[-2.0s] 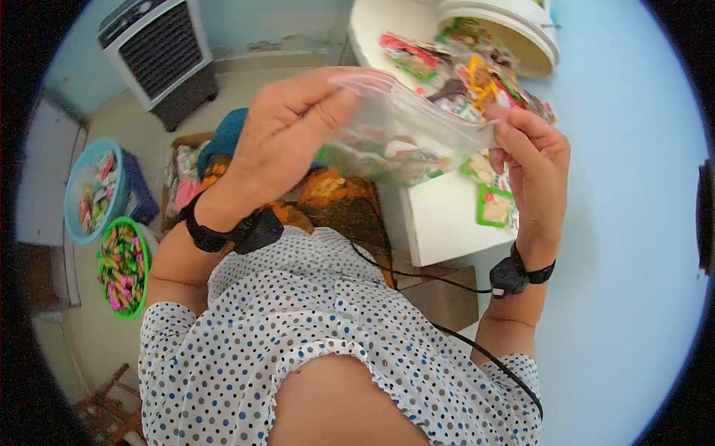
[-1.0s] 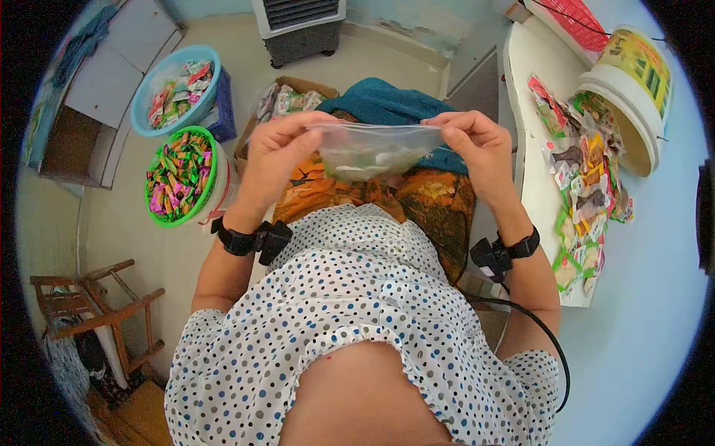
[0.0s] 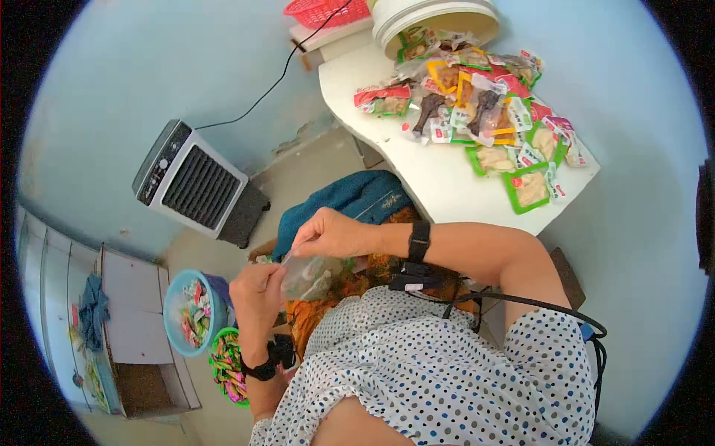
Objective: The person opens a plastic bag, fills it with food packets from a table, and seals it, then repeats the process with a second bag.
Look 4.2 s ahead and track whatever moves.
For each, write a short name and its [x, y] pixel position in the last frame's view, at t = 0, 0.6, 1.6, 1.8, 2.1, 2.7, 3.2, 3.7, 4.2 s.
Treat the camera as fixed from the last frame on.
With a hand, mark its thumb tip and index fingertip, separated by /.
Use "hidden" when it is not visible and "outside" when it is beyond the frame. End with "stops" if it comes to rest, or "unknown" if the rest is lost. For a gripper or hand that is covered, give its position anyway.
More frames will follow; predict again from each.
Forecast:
clear zip bag of green food packets: [313, 275] [297, 283] [151, 344] [191, 344] [210, 346] [237, 342] [202, 319] [175, 323] [259, 323]
left hand: [281, 271]/[276, 270] [253, 292]/[248, 286] [280, 306]/[279, 301] [280, 292]/[285, 288] [289, 289]/[297, 286] [289, 292]/[294, 286] [242, 297]/[247, 284] [275, 303]/[271, 300] [284, 331]/[291, 334]
right hand: [297, 256]/[295, 255] [290, 259]/[291, 262] [301, 281]/[305, 286] [308, 274]/[308, 277] [319, 303]/[288, 281] [322, 294]/[303, 279] [264, 262]/[264, 260] [268, 291]/[258, 293] [289, 281]/[280, 275]

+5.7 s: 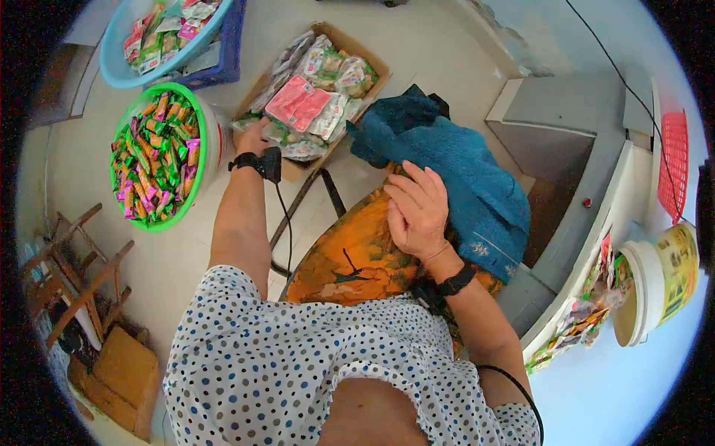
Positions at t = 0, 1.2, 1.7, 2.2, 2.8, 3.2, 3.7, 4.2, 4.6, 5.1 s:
clear zip bag with red seal line: hidden hidden hidden hidden [620, 292] [628, 320] [602, 355] [616, 332] [619, 318] [600, 324]
left hand: [270, 129]/[262, 120] [330, 128]/[329, 110] [493, 248]/[516, 232] [375, 235]/[389, 202] [611, 346]/[631, 323] [574, 307]/[590, 288] [579, 358]/[613, 337] [625, 330]/[620, 321] [619, 308]/[608, 305] [604, 302]/[592, 303]
right hand: [395, 203]/[391, 188] [397, 201]/[397, 193] [590, 311]/[597, 299] [610, 261]/[620, 257] [626, 306]/[628, 297] [627, 350]/[636, 339] [631, 358]/[634, 341] [585, 365]/[605, 316] [632, 334]/[632, 325] [619, 348]/[620, 333]

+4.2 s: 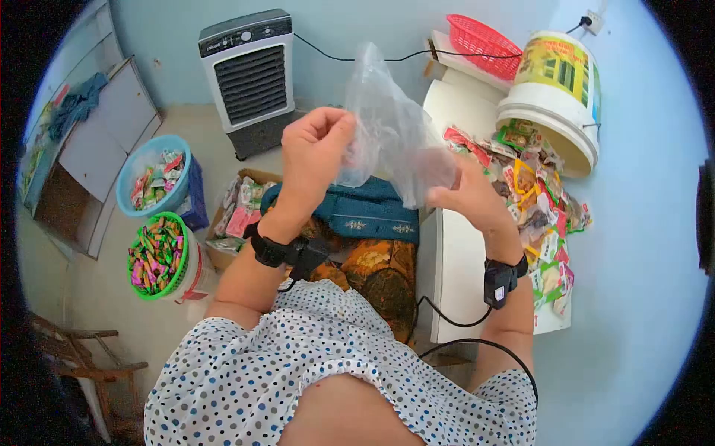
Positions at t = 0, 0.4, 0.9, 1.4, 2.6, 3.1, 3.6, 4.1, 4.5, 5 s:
clear zip bag with red seal line: [389, 134] [408, 135] [435, 164] [455, 187] [474, 210] [471, 214] [475, 215] [474, 214] [471, 210] [469, 210]
clear packet with dark drumstick: [535, 224] [535, 224] [535, 224] [535, 224] [535, 224] [535, 224] [535, 224] [535, 224] [536, 214] [596, 229]
left hand: [354, 120]/[359, 126] [345, 126]/[349, 137] [363, 142]/[367, 156] [383, 148]/[391, 155] [467, 245]/[473, 241] [467, 248]/[473, 245] [464, 247]/[473, 243] [459, 237]/[469, 232] [457, 237]/[464, 233] [457, 239]/[464, 235]
right hand: [429, 185]/[418, 153] [497, 133]/[486, 130] [538, 164]/[521, 159] [494, 239]/[492, 226] [491, 252]/[482, 252] [496, 250]/[481, 249] [477, 254]/[467, 260] [502, 261]/[509, 258] [514, 242]/[525, 215] [589, 249]/[598, 236]

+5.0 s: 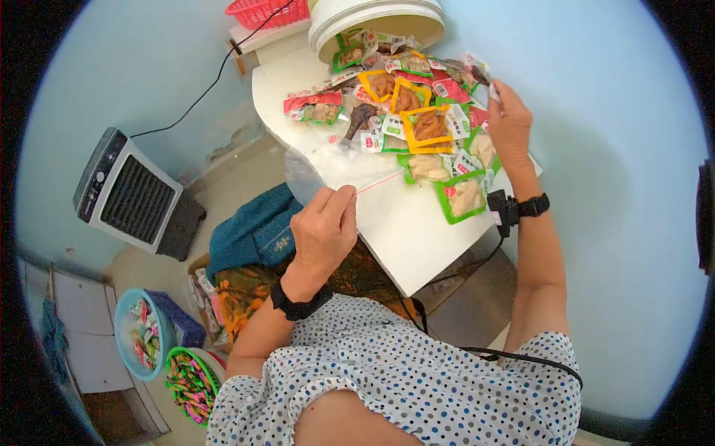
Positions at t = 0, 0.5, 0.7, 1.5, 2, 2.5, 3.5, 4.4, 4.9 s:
clear zip bag with red seal line: [337, 167] [338, 167] [338, 167] [336, 170] [331, 170] [335, 170] [364, 178] [368, 188] [367, 188]
clear packet with dark drumstick: [483, 78] [489, 121] [484, 121] hidden hidden [470, 128] stops
yellow-edged meat snack packet: [433, 125] [433, 125] [433, 125] [433, 125] [430, 129] [430, 204] [356, 212] [331, 205] [332, 205]
yellow-edged meat snack packet: [433, 148] [433, 148] [433, 148] [433, 148] [433, 148] [433, 148] [433, 148] [427, 138] [429, 129]
left hand: [349, 198]/[351, 191] [351, 199]/[352, 191] [353, 200]/[354, 191] [355, 206]/[357, 192] [355, 199]/[354, 193] [367, 196]/[366, 190] [402, 215]/[403, 202] [404, 228]/[404, 216] [402, 237]/[400, 232]
right hand: [492, 100]/[491, 82] [497, 131]/[493, 121] [492, 137]/[488, 123] [451, 136]/[447, 100] [458, 117]/[465, 108] [484, 195]/[474, 177] [416, 218]/[401, 193] [447, 140]/[448, 120] [441, 133]/[443, 113]

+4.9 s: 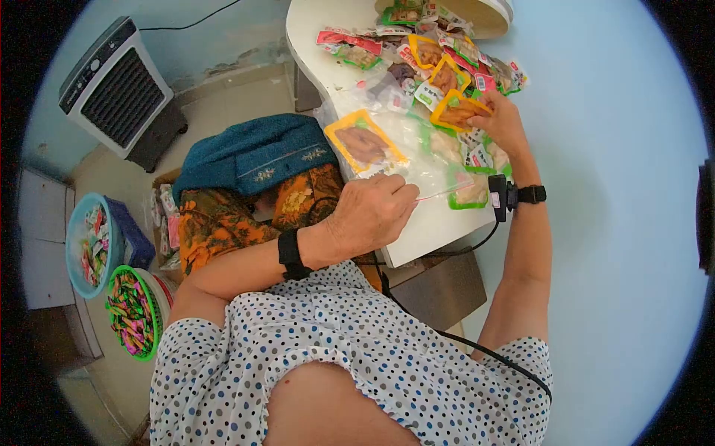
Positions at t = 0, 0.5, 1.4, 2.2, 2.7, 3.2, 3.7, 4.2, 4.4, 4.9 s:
yellow-edged meat snack packet: [463, 111] [504, 192] [449, 217] [411, 145] [404, 137] [403, 137] [405, 137] [405, 139] [407, 140] [398, 129]
yellow-edged meat snack packet: [444, 83] [444, 83] [444, 83] [444, 83] [444, 83] [444, 83] [443, 82] [517, 174] [475, 238] [409, 174]
left hand: [412, 205]/[413, 199] [415, 192]/[417, 183] [423, 203]/[433, 188] [418, 206]/[428, 190] [422, 210]/[432, 197] [419, 208]/[426, 197] [417, 216]/[424, 199] [418, 204]/[423, 191] [419, 200]/[423, 189] [424, 201]/[433, 186]
right hand: [470, 120]/[478, 103] [529, 186]/[523, 182] [473, 212]/[464, 207] [426, 183]/[435, 150] [426, 189]/[428, 164] [465, 102]/[478, 112] [440, 87]/[454, 90] [529, 179]/[520, 162] [498, 239]/[484, 219] [440, 213]/[423, 183]

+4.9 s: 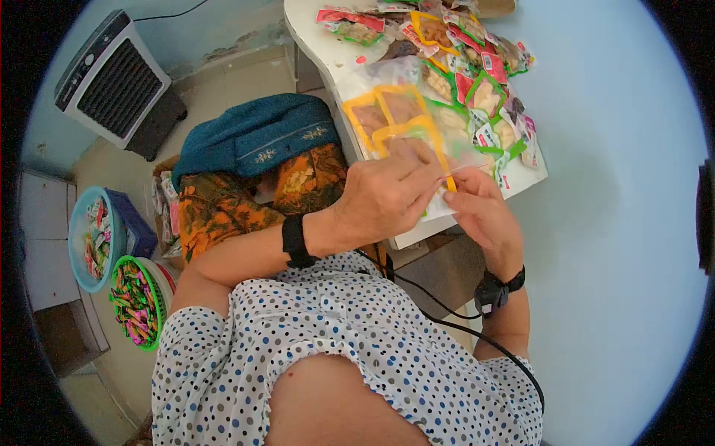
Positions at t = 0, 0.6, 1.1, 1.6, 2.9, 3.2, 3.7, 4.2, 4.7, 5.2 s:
clear zip bag with red seal line: [402, 120] [401, 114] [399, 119] [397, 123] [399, 120] [400, 120] [405, 124] [409, 121] [410, 132] [410, 130]
yellow-edged meat snack packet: [403, 107] [415, 108] [417, 113] [415, 115] [419, 119] [420, 118] [420, 118] hidden hidden hidden
yellow-edged meat snack packet: [414, 154] [373, 114] [369, 119] [372, 123] stops
yellow-edged meat snack packet: [432, 31] [432, 31] [432, 31] [427, 23] [450, 206] [453, 199] [454, 199] [424, 126] [419, 119] [417, 116]
left hand: [431, 182]/[441, 168] [426, 182]/[434, 170] [423, 185]/[428, 175] [424, 190]/[428, 183] [428, 185]/[424, 176] [425, 176]/[425, 167] [429, 184]/[447, 169] [429, 188]/[451, 171] [406, 225]/[434, 195] [412, 219]/[436, 207]
right hand: [447, 196]/[430, 164] [417, 168]/[424, 122] [476, 81]/[470, 70] [427, 36]/[433, 31] [458, 181]/[454, 172] [466, 220]/[459, 210] [477, 214]/[460, 201] [451, 164]/[446, 148] [473, 163]/[478, 169] [476, 153]/[472, 133]

